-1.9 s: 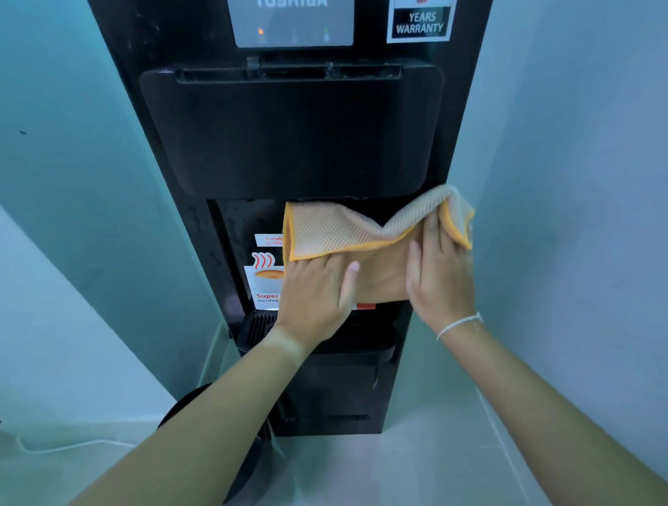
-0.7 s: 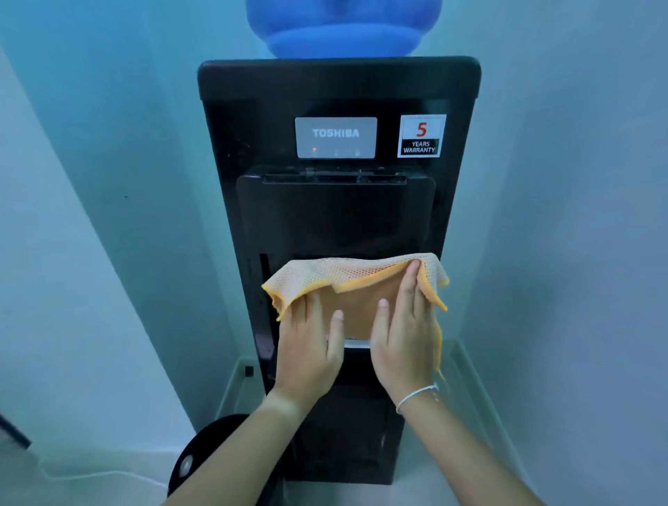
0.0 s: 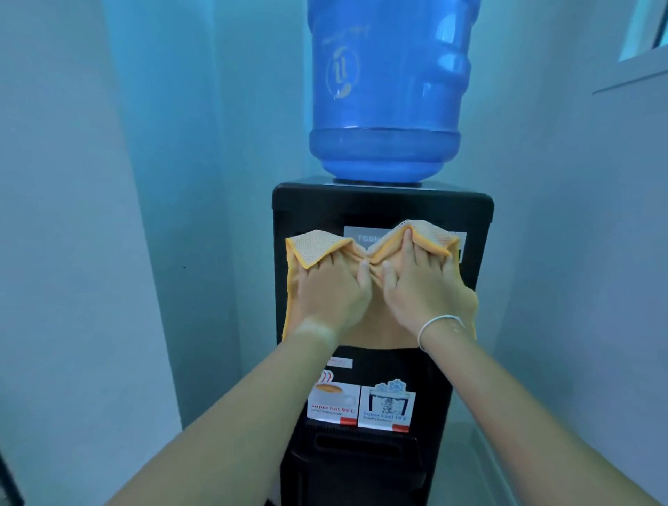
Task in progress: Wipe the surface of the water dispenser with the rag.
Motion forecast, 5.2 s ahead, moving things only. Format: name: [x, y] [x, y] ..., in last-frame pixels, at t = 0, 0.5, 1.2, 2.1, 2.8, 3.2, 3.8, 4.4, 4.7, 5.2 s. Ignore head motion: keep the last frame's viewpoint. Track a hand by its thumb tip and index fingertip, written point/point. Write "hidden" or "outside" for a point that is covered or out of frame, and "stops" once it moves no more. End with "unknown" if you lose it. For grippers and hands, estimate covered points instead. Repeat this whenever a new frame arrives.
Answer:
orange cleaning rag: [377, 287] [350, 271] [358, 283] [326, 320] [369, 366] [363, 373] [346, 431] [341, 427] [373, 433] [362, 462]
left hand: [361, 258]/[336, 243] [322, 250]/[326, 259] [332, 265]/[343, 267] [296, 320]/[307, 311] [338, 360]/[327, 369] [330, 379]/[319, 383] [317, 440]/[314, 440] [316, 433]/[309, 438] [347, 433]/[341, 451] [319, 485]/[323, 489]
right hand: [391, 258]/[413, 223] [359, 253]/[388, 217] [369, 258]/[390, 227] [334, 313]/[340, 271] [397, 366]/[425, 343] [388, 379]/[417, 352] [372, 444]/[377, 447] [351, 429]/[351, 427] [415, 434]/[411, 430] [399, 488]/[397, 491]

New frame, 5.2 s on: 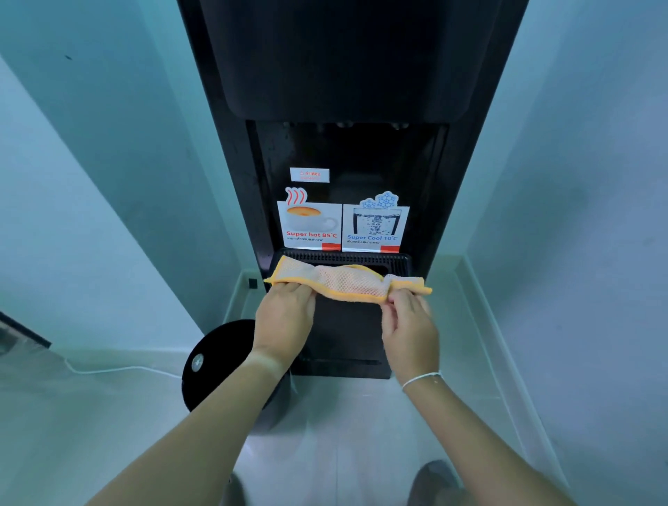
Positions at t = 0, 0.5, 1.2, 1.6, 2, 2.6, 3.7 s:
orange cleaning rag: [348, 282] [300, 284] [391, 231] [382, 245] [313, 205] [299, 187] [351, 224]
left hand: [303, 306]/[307, 308] [261, 296]/[258, 307] [376, 258]/[360, 245] [369, 251]/[351, 236] [278, 193]/[268, 191] [256, 166]/[253, 151] [277, 217]/[276, 183]
right hand: [388, 301]/[386, 304] [334, 304]/[327, 297] [441, 224]/[451, 187] [415, 243]/[441, 221] [318, 198]/[335, 151] [320, 180]/[341, 140] [415, 223]/[417, 190]

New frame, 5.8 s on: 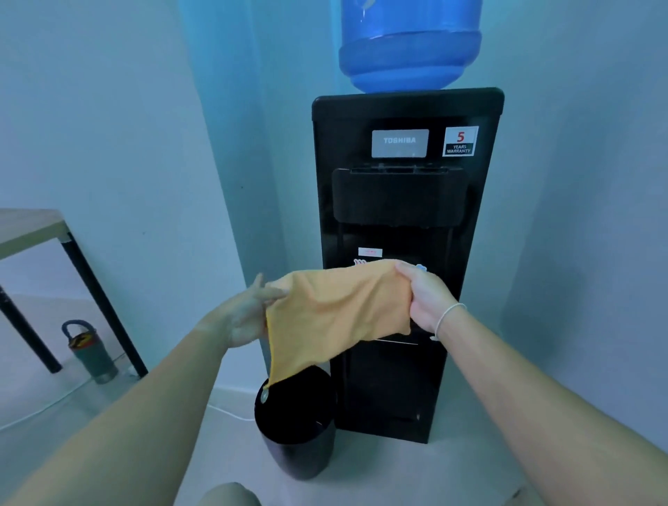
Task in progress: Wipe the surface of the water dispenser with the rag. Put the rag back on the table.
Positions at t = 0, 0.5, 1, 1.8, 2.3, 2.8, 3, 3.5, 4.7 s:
orange cleaning rag: [339, 310] [322, 313] [280, 298] [121, 210] outside outside outside outside outside
right hand: [390, 265]/[385, 269] [382, 263]/[385, 264] [349, 251]/[349, 238] [198, 182]/[190, 182] [33, 63]/[8, 50] outside outside outside outside

